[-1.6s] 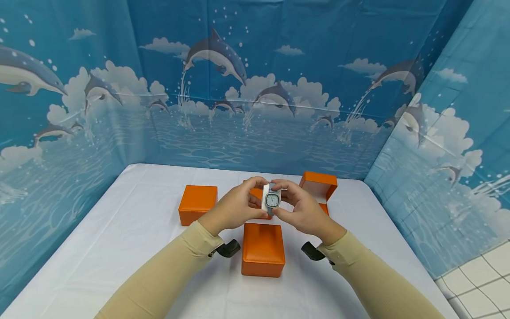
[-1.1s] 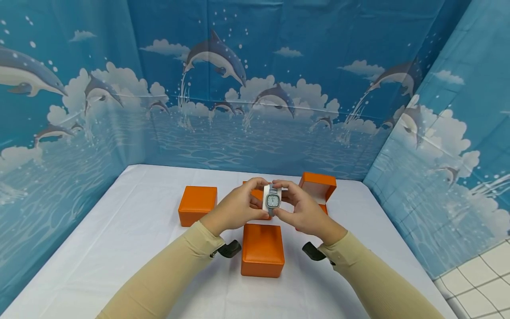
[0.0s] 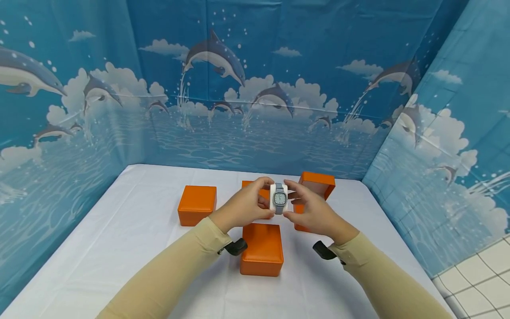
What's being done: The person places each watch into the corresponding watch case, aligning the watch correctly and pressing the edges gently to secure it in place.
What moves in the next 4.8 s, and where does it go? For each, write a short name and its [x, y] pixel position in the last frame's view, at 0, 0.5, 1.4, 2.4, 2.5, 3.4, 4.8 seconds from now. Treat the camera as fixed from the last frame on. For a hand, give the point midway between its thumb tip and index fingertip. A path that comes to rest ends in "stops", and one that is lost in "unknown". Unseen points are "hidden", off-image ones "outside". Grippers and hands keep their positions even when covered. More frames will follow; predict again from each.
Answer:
silver watch on a white cushion: [279, 198] [293, 197] [313, 198] [317, 206] [317, 207] [314, 210] [313, 214]
left hand: [283, 198] [297, 196] [318, 197] [322, 206] [321, 208] [317, 211] [315, 213]
right hand: [291, 197] [305, 196] [324, 198] [329, 206] [328, 208] [324, 210] [324, 214]

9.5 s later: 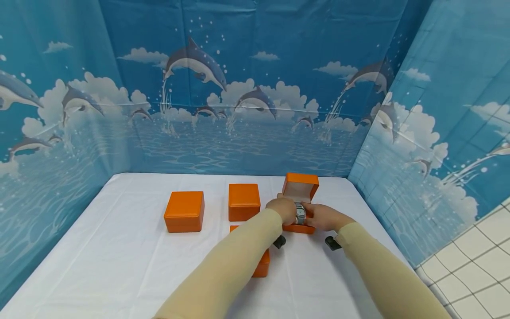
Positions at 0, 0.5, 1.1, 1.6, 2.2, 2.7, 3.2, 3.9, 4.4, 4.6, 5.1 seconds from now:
left hand: [299, 218] [302, 202] [297, 171] [301, 174] [301, 175] [300, 177] [300, 179] [300, 183] [301, 189] [300, 191] [300, 193]
right hand: [310, 213] [313, 213] [325, 178] [322, 176] [322, 178] [322, 180] [322, 181] [321, 187] [321, 192] stops

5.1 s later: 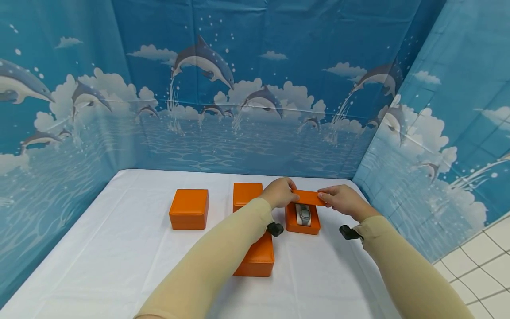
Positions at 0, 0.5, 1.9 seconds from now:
right hand: [324, 195] [325, 198] [325, 207]

